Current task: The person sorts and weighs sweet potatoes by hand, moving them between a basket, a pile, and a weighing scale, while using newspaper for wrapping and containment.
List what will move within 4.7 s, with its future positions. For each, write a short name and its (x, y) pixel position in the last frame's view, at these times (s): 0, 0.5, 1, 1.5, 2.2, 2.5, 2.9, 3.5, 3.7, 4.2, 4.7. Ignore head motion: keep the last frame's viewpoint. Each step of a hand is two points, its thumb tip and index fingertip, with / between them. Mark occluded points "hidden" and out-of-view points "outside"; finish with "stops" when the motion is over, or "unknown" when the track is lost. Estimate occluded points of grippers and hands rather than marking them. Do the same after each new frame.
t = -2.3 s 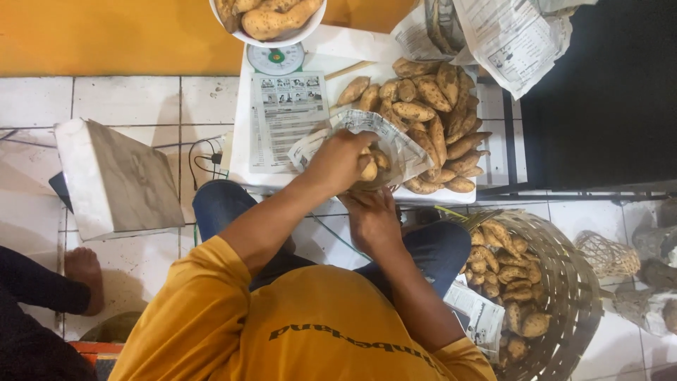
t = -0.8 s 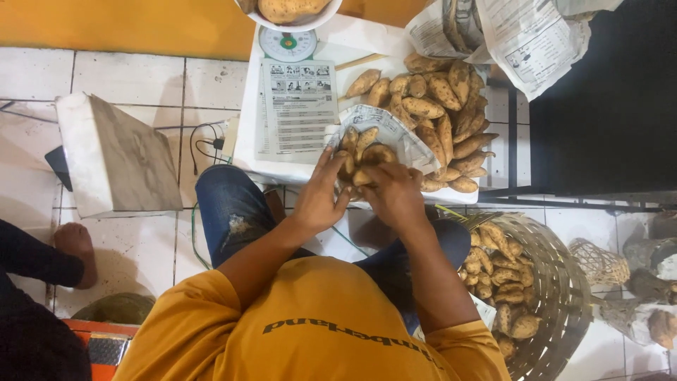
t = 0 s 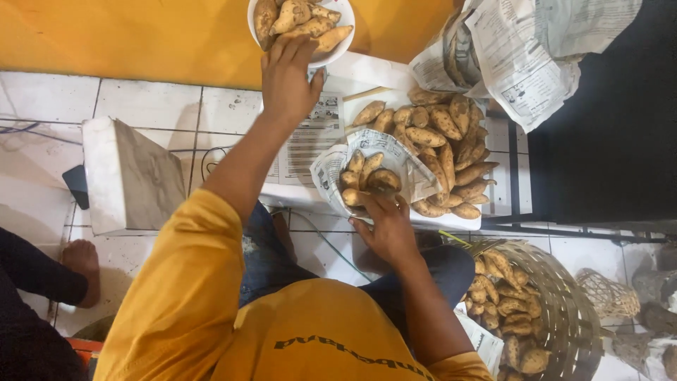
plump orange sweet potato: (332, 39) (334, 37) (360, 60) (373, 190) (405, 181) (393, 189) (386, 188) (384, 194) (384, 196) (387, 194) (401, 192)
slender pale sweet potato: hidden hidden (343, 77) (354, 153) (381, 163) hidden hidden hidden hidden hidden hidden
left hand: (318, 73)/(319, 44) (302, 57)/(315, 39) (344, 93)/(339, 58) (358, 181)/(346, 153) (368, 189)/(355, 163) (373, 194)/(359, 167) (369, 195)/(357, 169) (367, 190)/(354, 168) stops
right hand: (354, 219)/(360, 194) (354, 218)/(358, 194) (352, 219)/(360, 195) (350, 218)/(359, 198) (397, 188)/(405, 171) (390, 189)/(398, 178) (393, 185)/(395, 179) (392, 216)/(389, 182) (399, 210)/(387, 187) (396, 196)/(397, 181) (387, 204)/(405, 200)

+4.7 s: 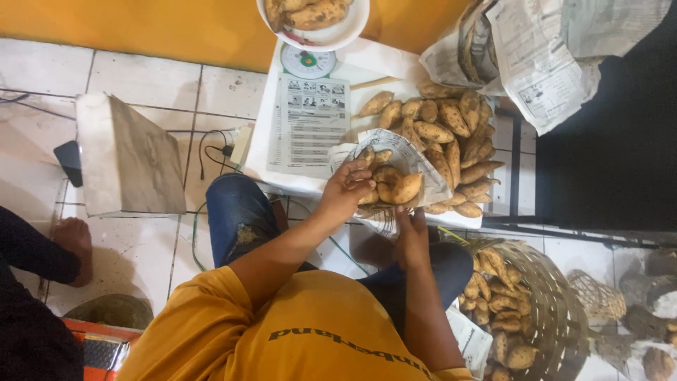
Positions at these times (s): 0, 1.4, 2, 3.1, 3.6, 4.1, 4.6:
small newspaper-lined basket of sweet potatoes: (389, 176) (429, 86) (417, 17) outside stops
plump orange sweet potato: (407, 188) (453, 115) (427, 41) (421, 15) stops
left hand: (372, 183)/(361, 162) (311, 138)/(286, 127) stops
right hand: (393, 201)/(411, 197) (426, 145)/(433, 132) (402, 60)/(400, 56) (407, 45)/(434, 45) (322, 5)/outside (304, 9)/outside outside

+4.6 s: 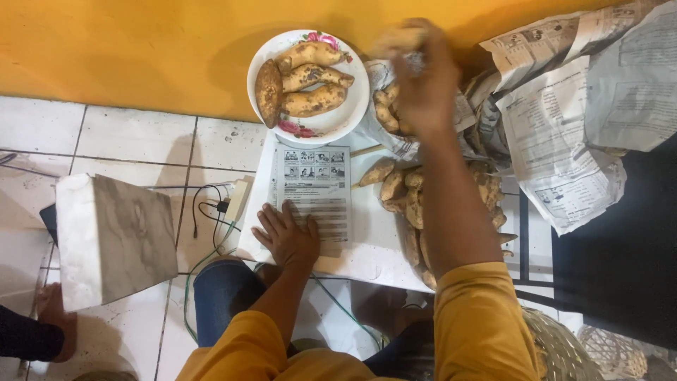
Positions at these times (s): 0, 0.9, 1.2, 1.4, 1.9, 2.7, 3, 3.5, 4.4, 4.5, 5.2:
short pale sweet potato: (400, 41) (399, 93) (399, 108) (399, 108) hidden hidden hidden hidden hidden hidden hidden
dark brown sweet potato: (269, 92) (269, 92) (268, 83) (265, 83) (371, 51) (398, 79) (409, 91) stops
knobbly curved sweet potato: (311, 54) (311, 54) (311, 54) (311, 54) (311, 54) (311, 54) (310, 55) (326, 41) (400, 78) stops
right hand: (396, 51)/(402, 32) (331, 89)/(338, 79) (253, 93)/(279, 58) (244, 92)/(273, 62) (350, 55)/(377, 23) (384, 66)/(395, 54) (324, 66)/(339, 40) (342, 55)/(355, 40) (417, 92)/(430, 77) (416, 89)/(428, 75) (321, 119)/(315, 92)

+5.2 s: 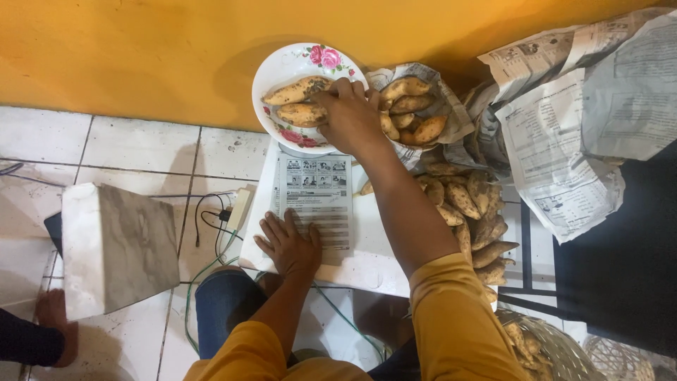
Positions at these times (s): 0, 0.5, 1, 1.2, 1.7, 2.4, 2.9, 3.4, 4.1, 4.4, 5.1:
spotted oblong sweet potato: (307, 114) (395, 85) (400, 112) stops
long dark-speckled sweet potato: (305, 89) (305, 89) (305, 89) (305, 89) (301, 88) (419, 77) (413, 99) stops
right hand: (323, 130)/(317, 103) (374, 105)/(392, 87) (400, 118)/(414, 101) (377, 105)/(383, 94) (323, 98)/(320, 77) (428, 103)/(442, 88) (394, 157)/(398, 144) (417, 122)/(429, 112) (413, 115)/(429, 98) (415, 189)/(428, 173) (444, 339)/(455, 328)

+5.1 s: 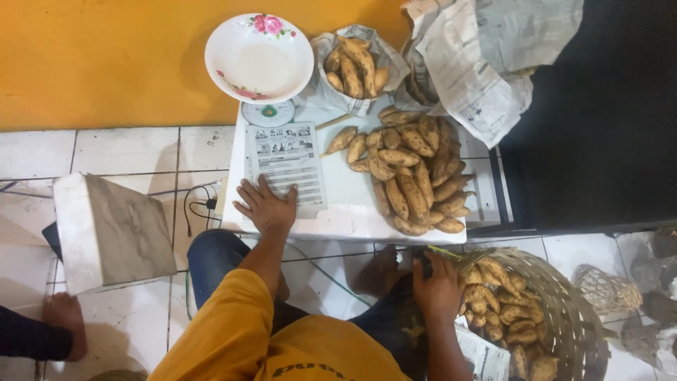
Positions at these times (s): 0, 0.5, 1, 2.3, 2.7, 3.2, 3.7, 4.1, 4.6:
printed paper sheets with comic panels: (286, 165) (286, 165) (286, 165) (310, 245) (318, 223) (334, 200) (333, 209) (567, 159) (333, 201)
left hand: (293, 184)/(258, 174) (279, 191)/(244, 178) (269, 197)/(251, 193) (303, 255)/(301, 254) (303, 242)/(300, 230) (306, 216)/(302, 195) (299, 221)/(299, 211) (223, 237)/(223, 227) (224, 235)/(224, 225)
right hand: (417, 262)/(427, 253) (417, 259)/(425, 253) (402, 249)/(408, 246) (328, 264)/(337, 252) (342, 237)/(346, 231) (344, 217)/(352, 197) (346, 221)/(360, 212) (420, 191)/(465, 189) (358, 239)/(355, 229)

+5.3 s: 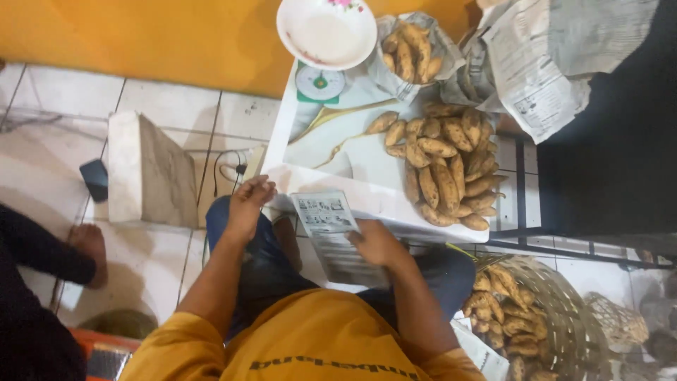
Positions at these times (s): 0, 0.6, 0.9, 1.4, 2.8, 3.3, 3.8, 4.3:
printed paper sheets with comic panels: (336, 235) (343, 180) (317, 147) stops
left hand: (268, 185)/(267, 177) (317, 201)/(314, 185) (289, 165)/(279, 155) (291, 164)/(277, 160) (292, 177)/(281, 160) (307, 168)/(284, 153) (309, 167)/(289, 150) (292, 167)/(281, 167)
right hand: (348, 236)/(346, 232) (366, 179)/(371, 166) (381, 195)/(402, 176) (429, 270)/(440, 258) (423, 251)/(426, 249) (423, 253)/(424, 252) (408, 245)/(410, 242) (407, 249)/(409, 247)

